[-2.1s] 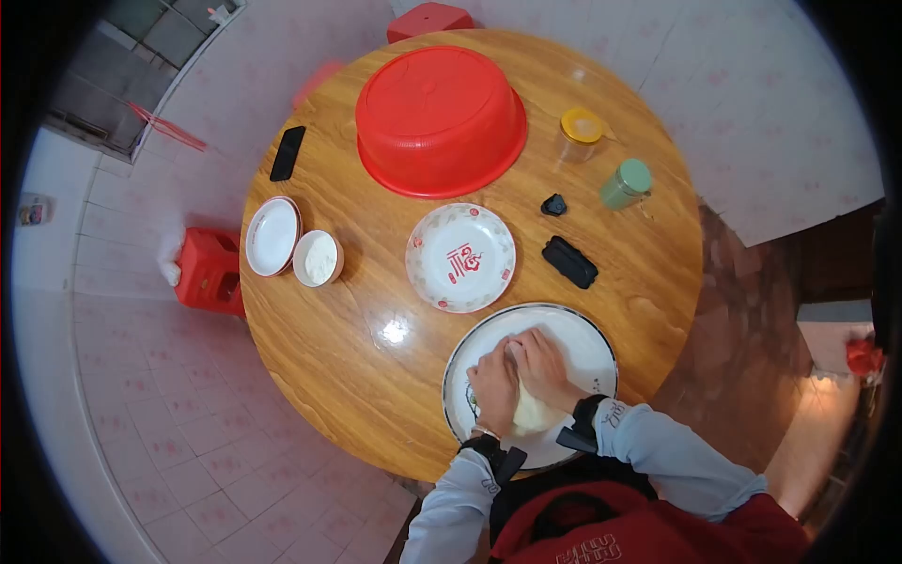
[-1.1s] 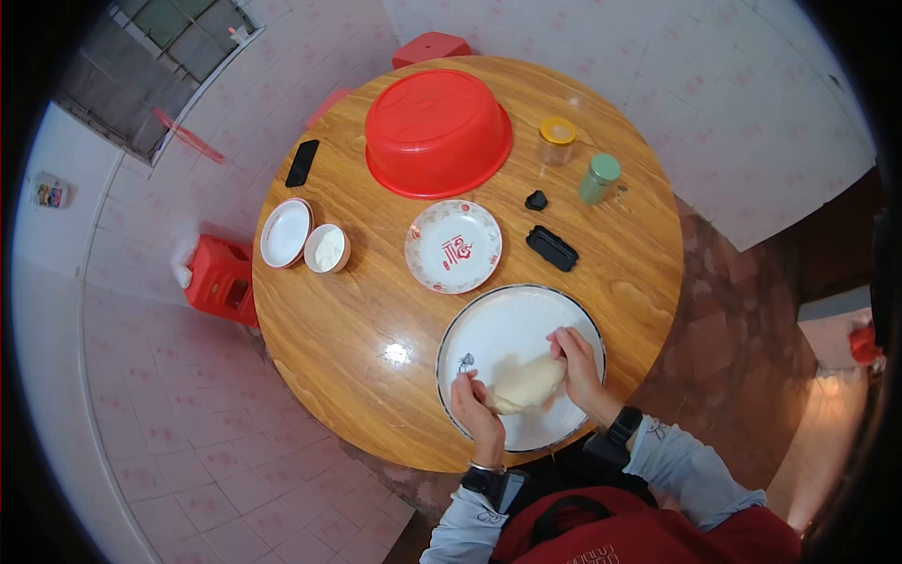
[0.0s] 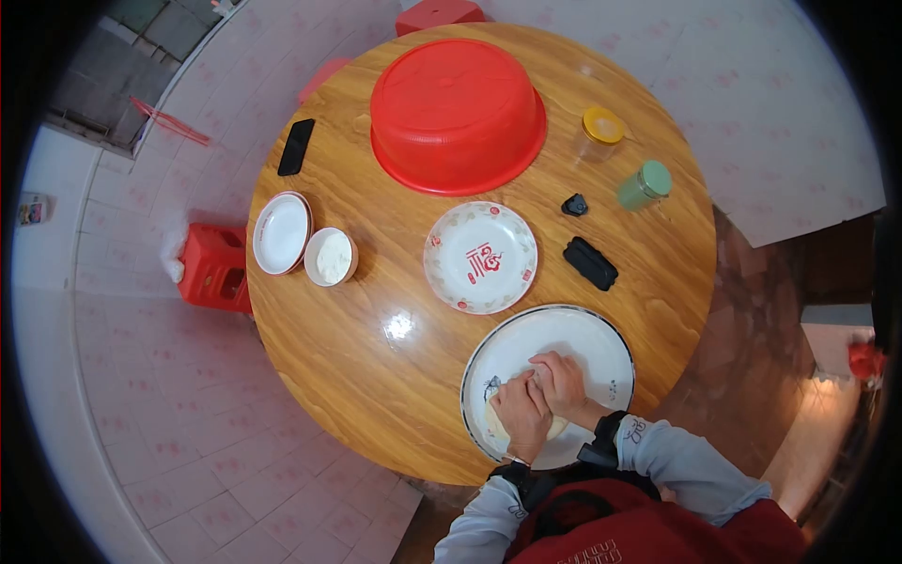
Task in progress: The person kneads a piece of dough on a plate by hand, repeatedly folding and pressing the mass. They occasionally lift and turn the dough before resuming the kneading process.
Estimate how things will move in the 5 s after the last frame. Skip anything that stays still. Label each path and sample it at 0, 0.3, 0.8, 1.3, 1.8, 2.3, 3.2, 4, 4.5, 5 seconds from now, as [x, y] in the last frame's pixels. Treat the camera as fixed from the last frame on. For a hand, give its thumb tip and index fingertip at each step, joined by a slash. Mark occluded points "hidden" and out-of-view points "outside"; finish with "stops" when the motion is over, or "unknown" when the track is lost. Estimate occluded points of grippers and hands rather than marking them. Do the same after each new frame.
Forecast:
pale dough: [533, 412] [536, 401] [531, 400] [551, 404] [552, 415] [546, 391] [552, 433] [547, 409] [556, 449] [554, 414]
left hand: [536, 382]/[531, 374] [525, 347]/[526, 347] [492, 410]/[483, 400] [503, 398]/[507, 388] [544, 416]/[542, 405] [522, 350]/[522, 348] [550, 431]/[546, 418] [530, 366]/[525, 362] [555, 447]/[549, 434] [543, 387]/[535, 375]
right hand: [538, 373]/[535, 364] [537, 346]/[531, 345] [563, 354]/[556, 359] [566, 355]/[555, 362] [548, 415]/[545, 408] [542, 334]/[542, 333] [545, 432]/[544, 427] [535, 358]/[532, 356] [551, 452]/[549, 441] [543, 380]/[540, 366]

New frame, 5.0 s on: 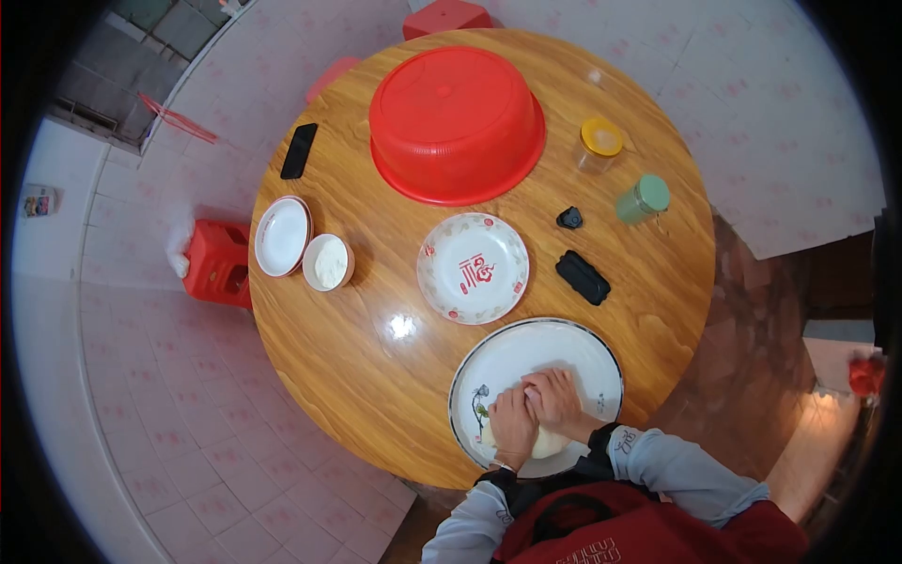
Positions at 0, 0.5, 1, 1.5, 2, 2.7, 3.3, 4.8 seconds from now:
pale dough: [540, 426] [542, 425] [548, 425] [533, 418] [538, 403] [530, 420] [545, 446] [547, 445]
left hand: [530, 398]/[524, 386] [534, 389]/[530, 379] [532, 401]/[526, 389] [523, 407]/[518, 390] [531, 361]/[525, 351] [485, 370]/[499, 362] [550, 435]/[538, 413] [537, 437]/[528, 423]
right hand: [530, 392]/[527, 378] [535, 368]/[533, 369] [554, 396]/[547, 394] [537, 413]/[533, 402] [549, 348]/[548, 346] [558, 386]/[543, 391] [540, 433]/[535, 413] [535, 448]/[534, 433]

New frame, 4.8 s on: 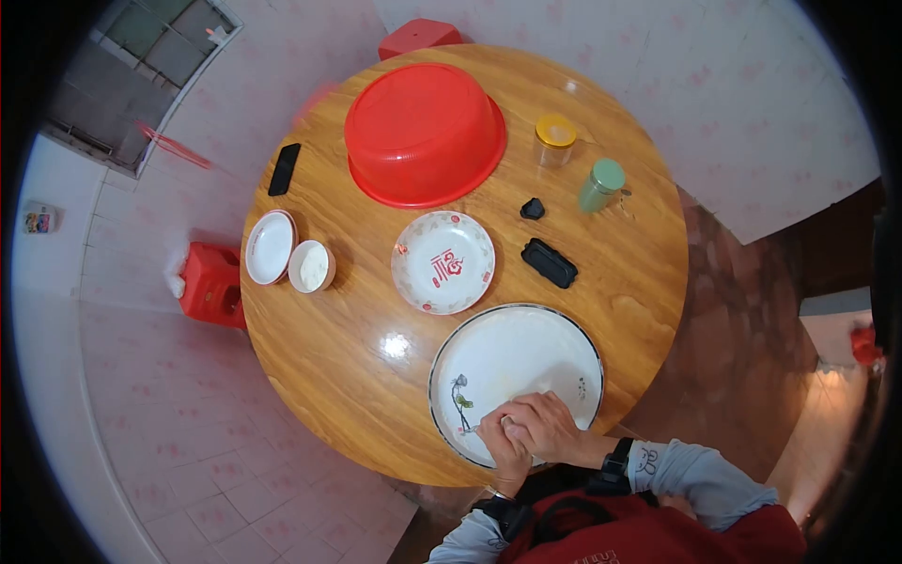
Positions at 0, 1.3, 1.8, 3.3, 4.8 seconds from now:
pale dough: [524, 426] [536, 422] [539, 416] [522, 446] [514, 413]
left hand: [514, 419]/[506, 406] [519, 413]/[517, 401] [518, 393]/[523, 386] [530, 460]/[511, 422] [503, 397]/[494, 382]
right hand: [510, 427]/[507, 411] [531, 377]/[522, 379] [735, 320]/[670, 267] [518, 435]/[517, 426] [517, 410]/[511, 398]

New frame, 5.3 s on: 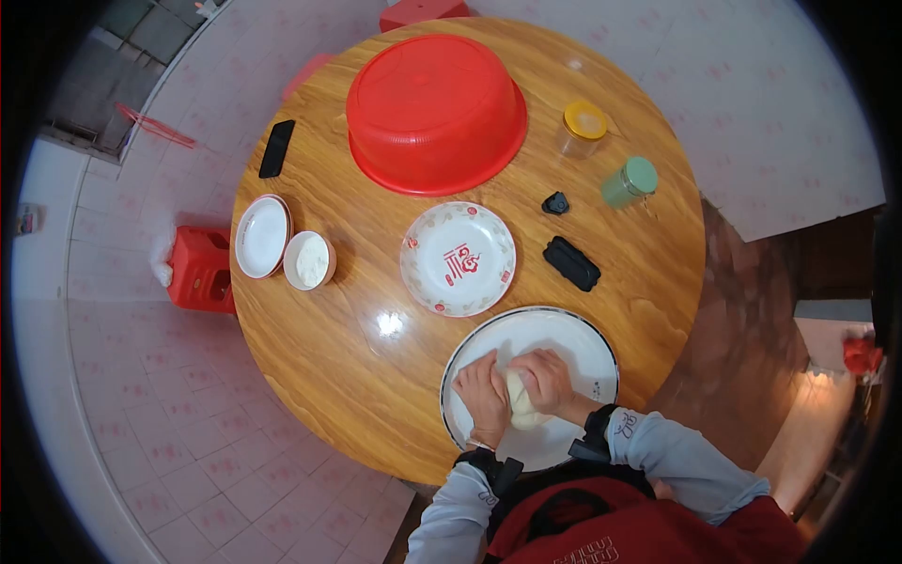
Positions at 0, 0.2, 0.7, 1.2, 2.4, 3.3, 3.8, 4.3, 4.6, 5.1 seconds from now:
pale dough: [520, 396] [522, 393] [527, 417] [531, 421] [534, 425] [534, 400] [533, 442] [521, 405] [526, 394] [534, 421]
left hand: [496, 370]/[494, 351] [491, 353]/[487, 337] [498, 400]/[491, 376] [513, 409]/[513, 403] [537, 439]/[518, 410] [525, 388]/[510, 363] [541, 457]/[523, 419] [525, 410]/[502, 380] [519, 388]/[495, 365] [539, 432]/[519, 403]
right hand: [521, 373]/[517, 366] [518, 352]/[515, 352] [527, 405]/[524, 393] [535, 423]/[530, 407] [531, 401]/[527, 394] [517, 335]/[513, 343] [532, 434]/[527, 415] [509, 387]/[510, 378] [504, 357]/[508, 355] [513, 401]/[513, 389]

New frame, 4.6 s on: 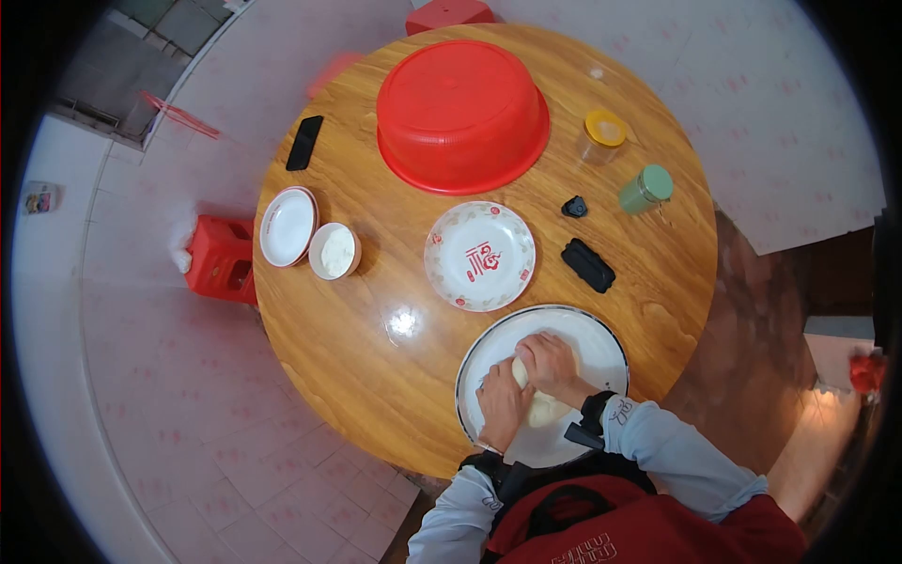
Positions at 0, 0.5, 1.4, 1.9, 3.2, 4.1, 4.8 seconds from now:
pale dough: [538, 389] [545, 415] [543, 408] [547, 394] [544, 403] [564, 408] [559, 433]
left hand: [532, 384]/[510, 360] [549, 427]/[532, 397] [546, 426]/[531, 389] [538, 386]/[519, 362] [544, 405]/[524, 378] [564, 413]/[560, 359] [568, 445]/[549, 411]
right hand: [520, 352]/[523, 350] [526, 394]/[526, 383] [543, 395]/[541, 386] [538, 334]/[540, 338] [543, 369]/[542, 360] [560, 340]/[548, 345] [546, 420]/[549, 411]

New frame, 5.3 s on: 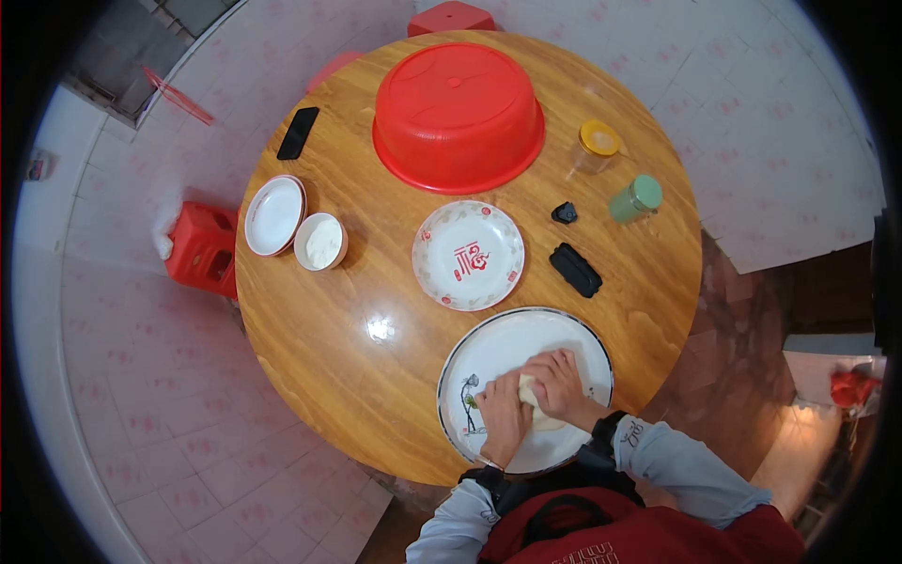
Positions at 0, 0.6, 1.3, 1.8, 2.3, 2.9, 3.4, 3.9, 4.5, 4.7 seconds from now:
pale dough: [537, 399] [545, 399] [532, 417] [536, 381] [541, 434] [540, 402] [541, 385] [549, 440] [548, 388] [547, 385]
left hand: [526, 402]/[520, 371] [542, 409]/[529, 370] [533, 420]/[519, 391] [535, 369]/[513, 343] [552, 440]/[531, 407] [541, 399]/[520, 374] [536, 367]/[515, 347] [560, 454]/[541, 417] [544, 373]/[525, 350] [540, 362]/[522, 343]
right hand: [529, 383]/[526, 370] [545, 349]/[535, 355] [524, 425]/[526, 417] [517, 322]/[520, 320] [543, 423]/[540, 418] [533, 377]/[531, 374] [523, 333]/[524, 331] [557, 444]/[554, 432] [545, 345]/[543, 342] [545, 331]/[541, 331]

